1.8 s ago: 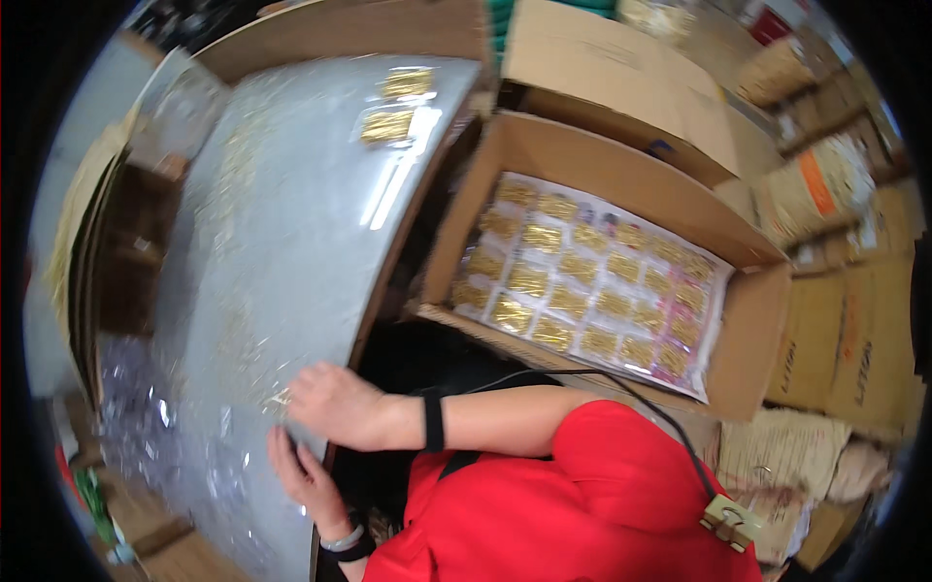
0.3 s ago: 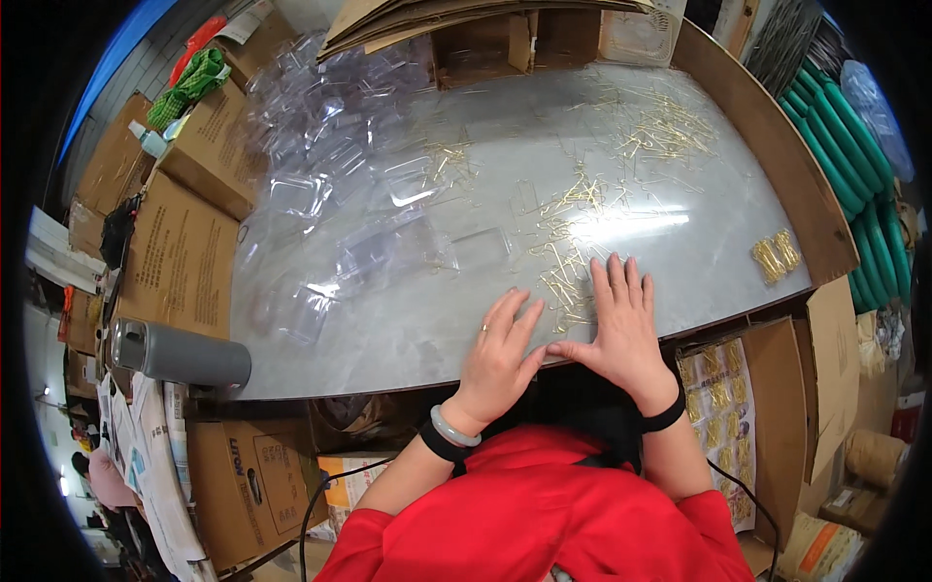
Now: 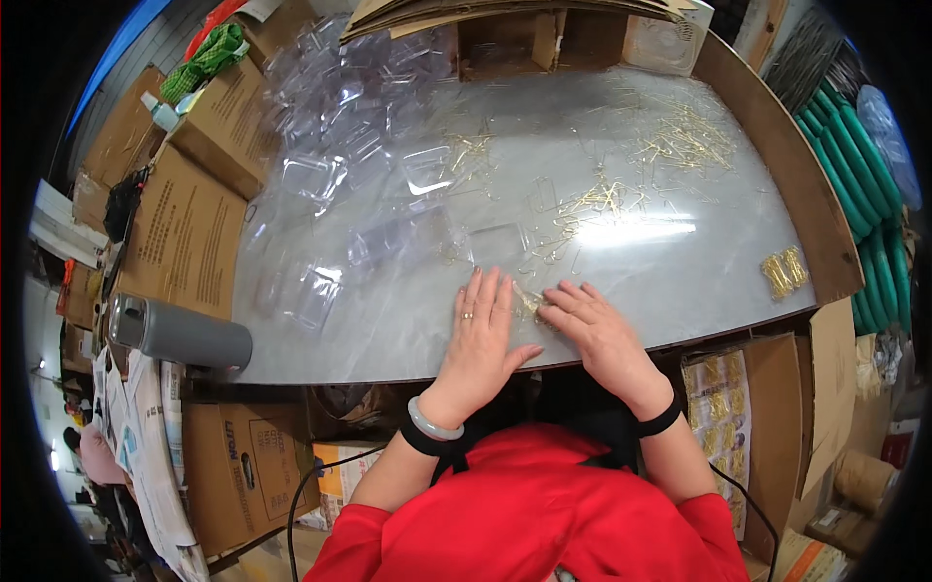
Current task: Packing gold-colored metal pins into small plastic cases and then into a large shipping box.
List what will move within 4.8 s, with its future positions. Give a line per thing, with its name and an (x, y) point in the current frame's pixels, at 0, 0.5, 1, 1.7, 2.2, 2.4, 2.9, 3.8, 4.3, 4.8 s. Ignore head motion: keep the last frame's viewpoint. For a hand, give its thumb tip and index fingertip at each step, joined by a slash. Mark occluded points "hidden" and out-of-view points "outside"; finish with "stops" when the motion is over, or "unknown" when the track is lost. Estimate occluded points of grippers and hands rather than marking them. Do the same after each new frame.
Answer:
bunch of gold pins: (529, 303) (549, 312) (541, 317) (536, 321) (501, 332) (495, 328) (509, 323) (519, 330) (530, 332) (547, 327)
left hand: (533, 347)/(507, 277) (532, 346)/(520, 298) (534, 342)/(514, 292) (538, 347)/(528, 292) (507, 357)/(486, 289) (486, 357)/(464, 307) (489, 352)/(473, 318) (514, 350)/(513, 302) (527, 346)/(533, 303) (533, 349)/(538, 311)
right hand: (570, 331)/(547, 306) (577, 294)/(595, 285) (564, 272)/(557, 263) (551, 334)/(547, 312) (527, 354)/(519, 311) (528, 353)/(517, 315) (526, 344)/(530, 308) (537, 351)/(523, 318) (539, 354)/(532, 296) (617, 221)/(599, 190)

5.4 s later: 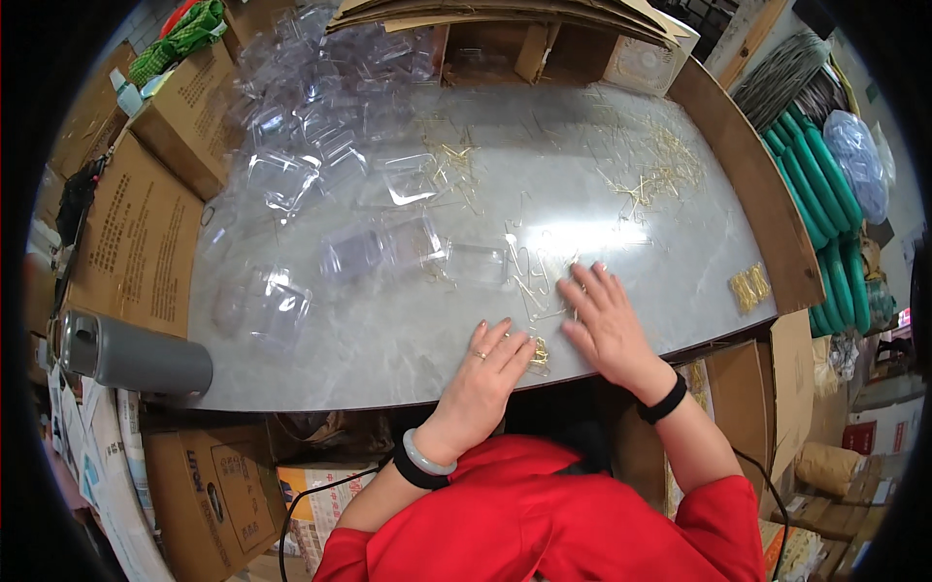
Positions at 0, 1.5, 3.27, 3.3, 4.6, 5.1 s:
left hand: (513, 371)/(532, 344) (517, 371)/(519, 329) (512, 367)/(527, 340) (512, 367)/(528, 341) (512, 369)/(519, 327) (509, 371)/(519, 337)
right hand: (565, 325)/(569, 282) (544, 305)/(542, 291) (556, 339)/(543, 303) (552, 345)/(538, 309) (553, 349)/(554, 339) (538, 335)/(518, 307)

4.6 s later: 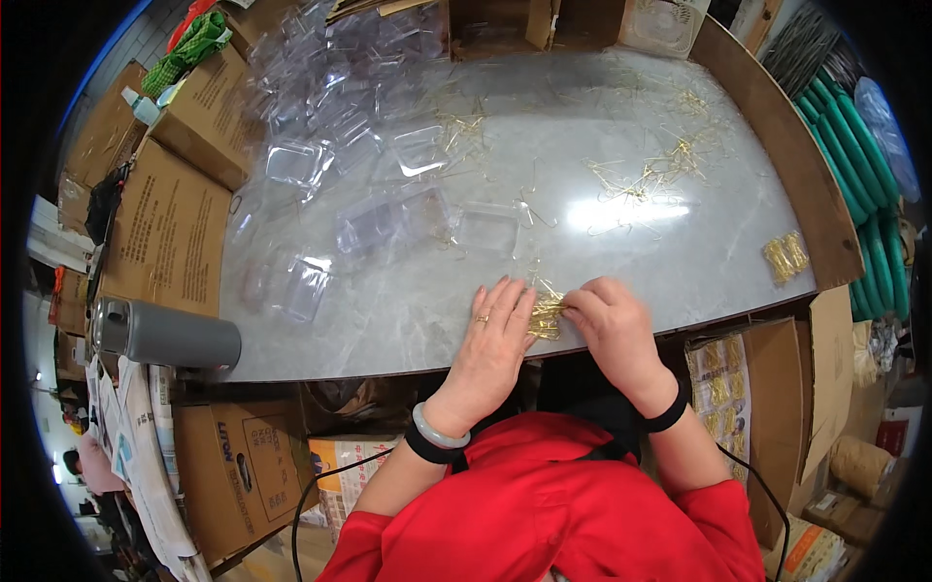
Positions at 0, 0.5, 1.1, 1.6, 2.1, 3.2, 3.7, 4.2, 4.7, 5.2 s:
bunch of gold pins: (545, 313) (540, 319) (537, 314) (531, 314) (518, 323) (502, 319) (535, 315) (522, 324) (501, 319) (504, 322)
clear plastic case: (488, 231) (488, 231) (488, 231) (488, 231) (488, 231) (488, 231) (488, 231) (488, 231) (484, 237) (481, 273)
left hand: (528, 337)/(533, 293) (526, 340)/(533, 304) (525, 335)/(519, 284) (519, 335)/(520, 285) (511, 340)/(503, 271) (500, 349)/(484, 290) (526, 337)/(526, 293) (520, 338)/(511, 275) (450, 236)/(459, 256) (448, 267)/(455, 276)
right hand: (570, 315)/(571, 305) (554, 301)/(530, 272) (561, 297)/(542, 279) (548, 337)/(545, 274) (528, 345)/(522, 294) (528, 344)/(513, 292) (547, 352)/(552, 284) (538, 335)/(525, 294) stops

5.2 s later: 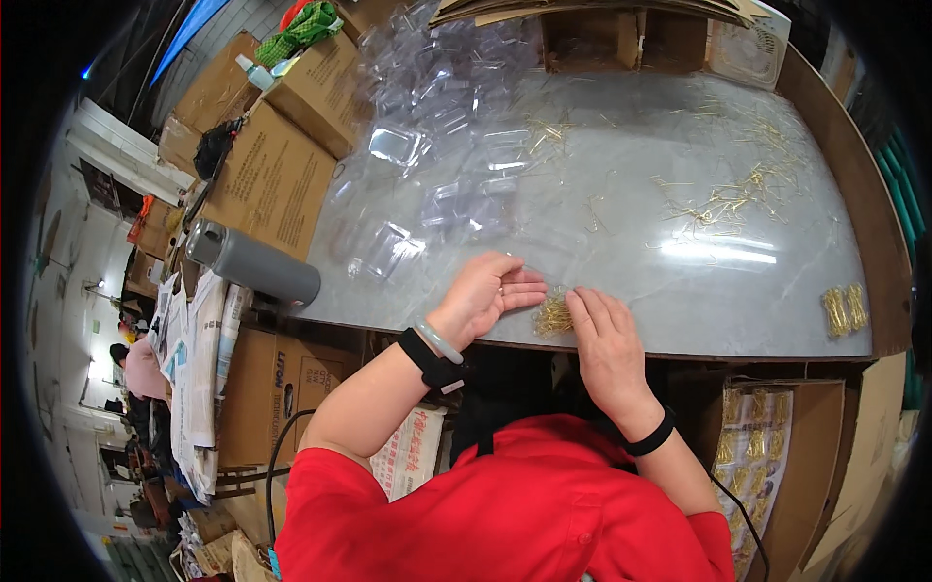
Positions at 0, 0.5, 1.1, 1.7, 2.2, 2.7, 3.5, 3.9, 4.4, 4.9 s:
bunch of gold pins: (553, 313) (558, 312) (526, 359) (538, 320) (546, 311) (567, 305) (572, 306) stops
clear plastic case: (540, 263) (514, 370) (524, 366) (536, 319) (549, 308) (565, 302) (568, 304) stops
left hand: (515, 255)/(521, 265) (489, 358)/(482, 338) (520, 379)/(538, 354) (536, 347)/(516, 279) (548, 333)/(541, 275) (555, 331)/(553, 283) (559, 333)/(553, 277) (559, 332)/(557, 282) stops
right hand: (584, 334)/(575, 296) (588, 333)/(578, 296) (560, 374)/(544, 339) (569, 347)/(547, 317) (578, 328)/(560, 296) (592, 335)/(594, 287) (600, 299)/(597, 285) (608, 298)/(605, 289) (607, 304)/(603, 295) (608, 306)/(610, 301)

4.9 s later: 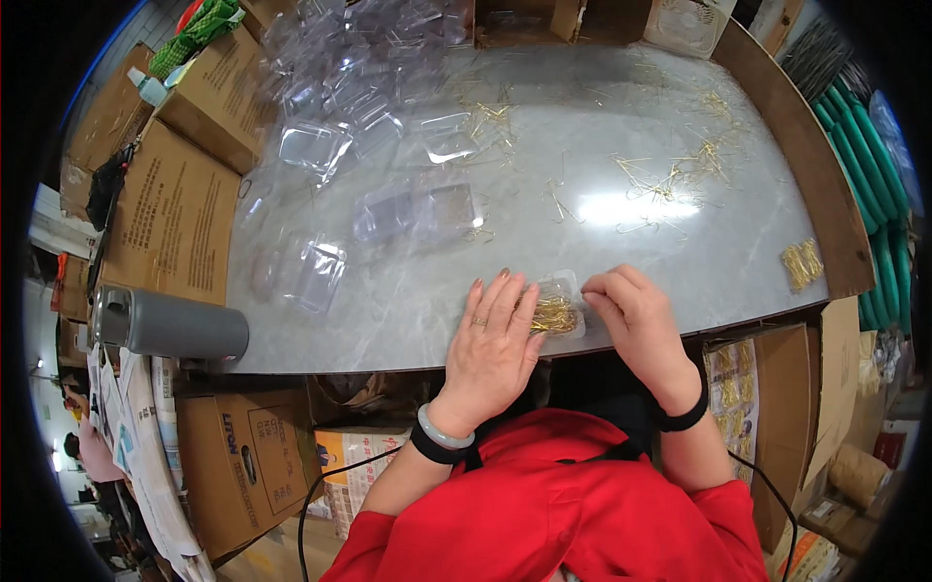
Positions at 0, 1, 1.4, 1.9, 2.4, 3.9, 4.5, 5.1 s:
bunch of gold pins: (550, 311) (546, 308) (542, 308) (537, 314) (540, 311) (475, 253) stops
clear plastic case: (553, 308) (547, 307) (544, 306) (538, 312) (540, 311) (475, 253) stops
bunch of gold pins: (648, 194) (648, 194) (648, 194) (648, 194) (648, 194) (601, 259) (580, 282) (580, 282)
right hand: (589, 301)/(591, 296) (581, 319)/(589, 315) (572, 330)/(578, 294) (549, 338)/(553, 289) (554, 320)/(555, 283) (588, 288)/(597, 249) (653, 229)/(641, 200) (648, 217)/(648, 184)

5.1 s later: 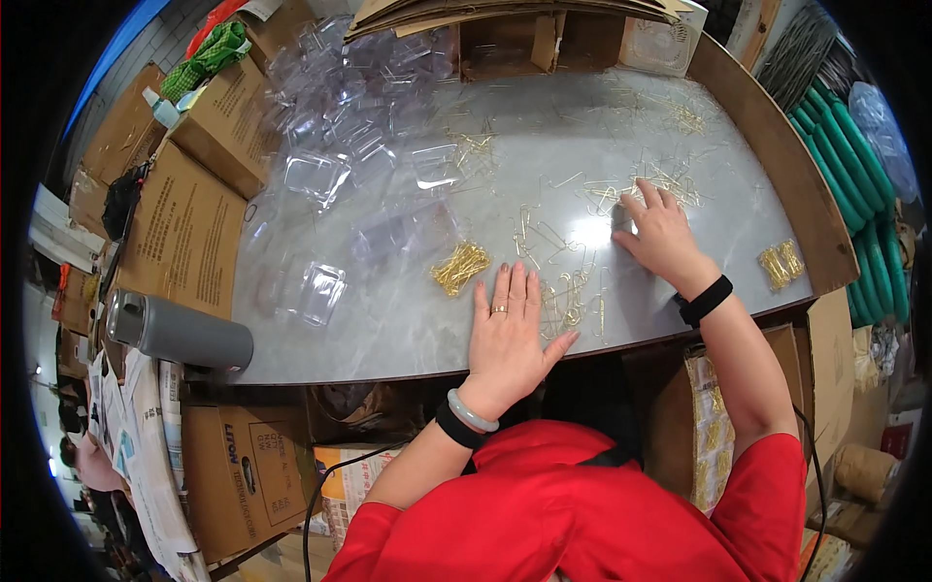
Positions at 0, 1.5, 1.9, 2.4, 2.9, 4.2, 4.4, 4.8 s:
bunch of gold pins: (565, 295) (565, 295) (565, 295) (563, 296) (556, 307) (520, 328) (521, 326) (551, 325)
left hand: (570, 333)/(528, 275) (551, 325)/(510, 272) (551, 328)/(525, 272) (561, 333)/(536, 276) (557, 333)/(545, 288) (520, 349)/(510, 309) (529, 351)/(518, 303) (538, 346)/(536, 299)
right hand: (622, 233)/(621, 203) (550, 217)/(557, 214) (529, 234)/(522, 233) (594, 312)/(580, 279) (586, 299)/(571, 281) (540, 349)/(529, 315) (541, 345)/(530, 312) (585, 331)/(584, 292)

